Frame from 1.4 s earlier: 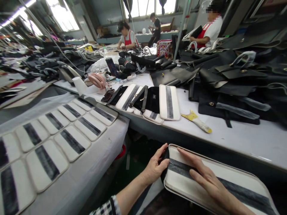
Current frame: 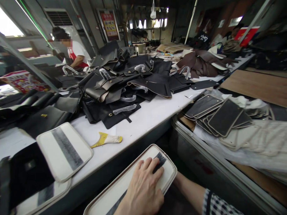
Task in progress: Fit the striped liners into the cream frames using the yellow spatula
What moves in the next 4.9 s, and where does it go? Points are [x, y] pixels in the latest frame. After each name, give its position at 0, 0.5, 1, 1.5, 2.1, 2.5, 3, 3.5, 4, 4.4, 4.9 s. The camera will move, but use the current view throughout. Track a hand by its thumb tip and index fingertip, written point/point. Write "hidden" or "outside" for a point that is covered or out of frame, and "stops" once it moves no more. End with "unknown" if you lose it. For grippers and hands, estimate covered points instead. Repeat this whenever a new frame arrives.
cream striped panel with attached black bag body: [132, 186] [134, 184] [133, 184] [133, 184] [135, 185] [135, 187] [132, 192] [130, 191] [127, 194] [132, 195] [133, 191]
left hand: [160, 191]/[167, 174] [165, 179]/[169, 165] [166, 174]/[167, 163] [162, 174]/[165, 163] [161, 174]/[161, 161] [163, 175]/[163, 163] [164, 176]/[164, 162] [163, 175]/[163, 161] [153, 179]/[156, 168] [147, 179]/[144, 171] [140, 169]/[144, 170]

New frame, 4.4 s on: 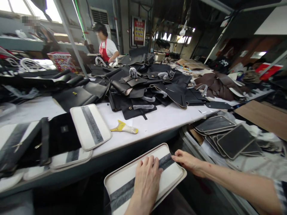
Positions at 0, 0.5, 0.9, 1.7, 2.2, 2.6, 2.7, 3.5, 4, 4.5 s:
cream striped panel with attached black bag body: [143, 179] [146, 176] [148, 176] [150, 178] [149, 176] [147, 178] [146, 177] [142, 181] [147, 179] [146, 175]
left hand: [160, 169]/[158, 162] [155, 160]/[157, 162] [155, 158]/[154, 147] [153, 157]/[156, 158] [131, 167]/[130, 162] [129, 170]/[123, 169] [125, 172]/[120, 171] [117, 177]/[117, 175] [120, 175]/[121, 170] [120, 175]/[120, 178]
right hand: [171, 155]/[176, 158] [158, 147]/[159, 151] [159, 147]/[158, 151] [162, 155]/[161, 158] [128, 147]/[135, 158] [124, 161]/[122, 171] [123, 161]/[117, 170] [116, 176]/[118, 177] [124, 170]/[120, 170] [149, 153]/[143, 154]

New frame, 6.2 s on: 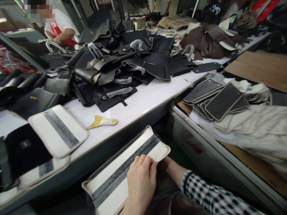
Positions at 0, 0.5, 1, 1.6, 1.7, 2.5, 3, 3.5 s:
left hand: [153, 162]/[153, 169] [153, 161]/[153, 167] [152, 161]/[153, 166] [151, 174]/[151, 168] [147, 183]/[146, 176] [137, 177]/[139, 185] [125, 202]/[127, 202] [121, 196]/[123, 200]

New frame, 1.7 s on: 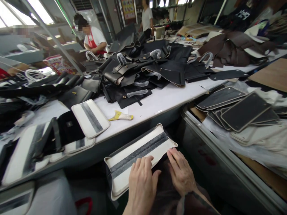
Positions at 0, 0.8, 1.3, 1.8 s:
left hand: [155, 170]/[155, 163] [147, 163]/[148, 170] [136, 179]/[138, 179] [133, 174]/[135, 178]
right hand: [172, 164]/[169, 153] [164, 172]/[160, 160] [155, 176]/[152, 166] [145, 183]/[137, 174]

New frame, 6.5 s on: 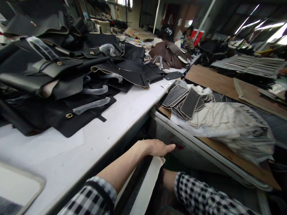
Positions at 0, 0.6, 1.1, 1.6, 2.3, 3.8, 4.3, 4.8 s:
cream striped panel with attached black bag body: [137, 188] [136, 184] [137, 177] [138, 176] [137, 179] [131, 193] [137, 178] [140, 174]
yellow spatula with taped handle: hidden [178, 155] [178, 164] [175, 165] [169, 173] [168, 160] [149, 142] [142, 142]
left hand: [178, 147]/[168, 153] [166, 167]/[167, 154] [160, 166]/[167, 152] [161, 162]/[166, 156] [158, 161]/[164, 154] [137, 145]/[140, 146] [137, 146]/[140, 151] [137, 145]/[141, 151]

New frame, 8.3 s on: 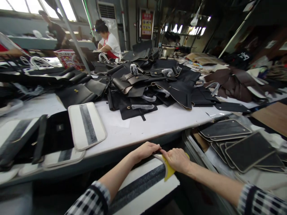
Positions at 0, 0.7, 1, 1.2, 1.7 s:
cream striped panel with attached black bag body: [141, 185] [140, 185] [141, 185] [135, 190] [133, 192]
yellow spatula with taped handle: [171, 164] [169, 150] [164, 149] [159, 151] [120, 170]
left hand: [161, 146]/[163, 153] [159, 155]/[161, 156] [160, 161]/[158, 158] [133, 162]/[134, 158] [94, 187]/[106, 187]
right hand: [162, 151]/[169, 161] [162, 148]/[162, 153] [157, 152]/[159, 152] [157, 157]/[155, 145] [106, 165]/[120, 166]

